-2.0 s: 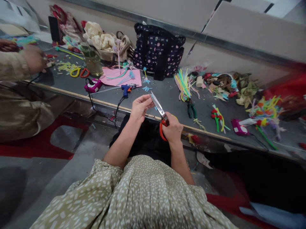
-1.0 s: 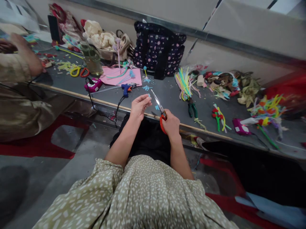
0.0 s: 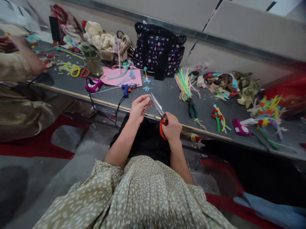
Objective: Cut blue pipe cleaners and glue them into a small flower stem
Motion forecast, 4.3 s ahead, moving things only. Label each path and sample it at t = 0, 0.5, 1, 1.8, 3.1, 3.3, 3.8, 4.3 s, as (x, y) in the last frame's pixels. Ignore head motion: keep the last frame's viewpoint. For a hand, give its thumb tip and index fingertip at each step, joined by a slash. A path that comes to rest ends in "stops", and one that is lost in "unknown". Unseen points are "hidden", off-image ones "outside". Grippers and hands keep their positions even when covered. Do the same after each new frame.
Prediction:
scissors with red and yellow handles: (163, 116) (163, 116) (163, 116) (163, 116) (165, 105) stops
small blue pipe cleaner piece: (150, 96) (150, 96) (150, 96) (151, 96) (147, 89) hidden hidden hidden
left hand: (151, 99)/(149, 97) (152, 99)/(149, 97) (153, 100)/(151, 98) (152, 99)/(150, 97) (150, 90)/(149, 91) (152, 100)/(153, 100) (154, 108)/(156, 109) (155, 102)/(154, 103)
right hand: (165, 121)/(163, 117) (165, 122)/(162, 117) (165, 121)/(163, 116) (165, 121)/(161, 118) (165, 110)/(165, 107) stops

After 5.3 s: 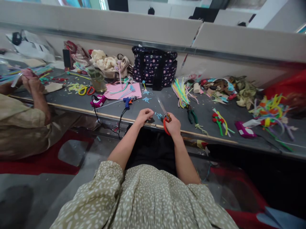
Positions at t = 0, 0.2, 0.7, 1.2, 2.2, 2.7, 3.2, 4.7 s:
scissors with red and yellow handles: (166, 115) (166, 115) (164, 116) (162, 120) (161, 119) (162, 120) (167, 116) (161, 118)
small blue pipe cleaner piece: (153, 113) (151, 106) (150, 106) (150, 102) (151, 107) (152, 108) (150, 105) (150, 103)
left hand: (154, 112)/(153, 113) (152, 108)/(152, 106) (149, 105)/(148, 105) (150, 105)/(148, 104) (153, 107)/(151, 108) (153, 107)/(152, 109) (152, 107)/(152, 108) (154, 108)/(152, 105)
right hand: (165, 119)/(165, 114) (165, 119)/(165, 114) (163, 121)/(164, 115) (159, 122)/(162, 118) (159, 123)/(162, 118) (160, 123)/(161, 119) (162, 118)/(167, 114) (159, 121)/(163, 117)

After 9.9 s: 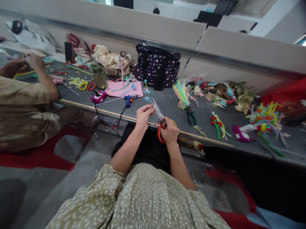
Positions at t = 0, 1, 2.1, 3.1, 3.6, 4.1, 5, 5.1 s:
scissors with red and yellow handles: (162, 120) (162, 120) (162, 119) (172, 117) (165, 114) (171, 111) (176, 112) (176, 112)
small blue pipe cleaner piece: (153, 105) (152, 105) (152, 105) (150, 107) (148, 100) hidden hidden hidden
left hand: (155, 109)/(154, 107) (155, 109)/(154, 107) (155, 109)/(154, 106) (151, 109)/(150, 107) (149, 102)/(149, 102) unknown
right hand: (160, 123)/(162, 120) (160, 123)/(162, 120) (160, 123)/(162, 120) (167, 117)/(170, 116) (162, 114)/(164, 114) (168, 111)/(168, 111) (173, 115)/(175, 116) (173, 115)/(174, 117)

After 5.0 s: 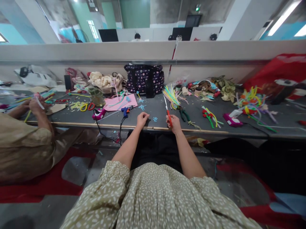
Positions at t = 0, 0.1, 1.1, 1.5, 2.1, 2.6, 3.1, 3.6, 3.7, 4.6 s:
scissors with red and yellow handles: (168, 113) (168, 113) (161, 116) (159, 117) (156, 123) (157, 122) (157, 122) (156, 123) stops
left hand: (149, 115)/(148, 117) (148, 115)/(148, 116) (148, 114)/(146, 114) (145, 113)/(144, 112) (147, 112)/(146, 112) (147, 111)/(146, 112) (147, 112)/(145, 112) (146, 112)/(144, 112) (146, 112)/(144, 112) (144, 112)/(142, 113)
right hand: (166, 115)/(169, 117) (166, 115)/(168, 117) (162, 120)/(164, 118) (155, 128)/(162, 119) (156, 129)/(160, 123) (157, 129)/(161, 122) (156, 130)/(160, 123) stops

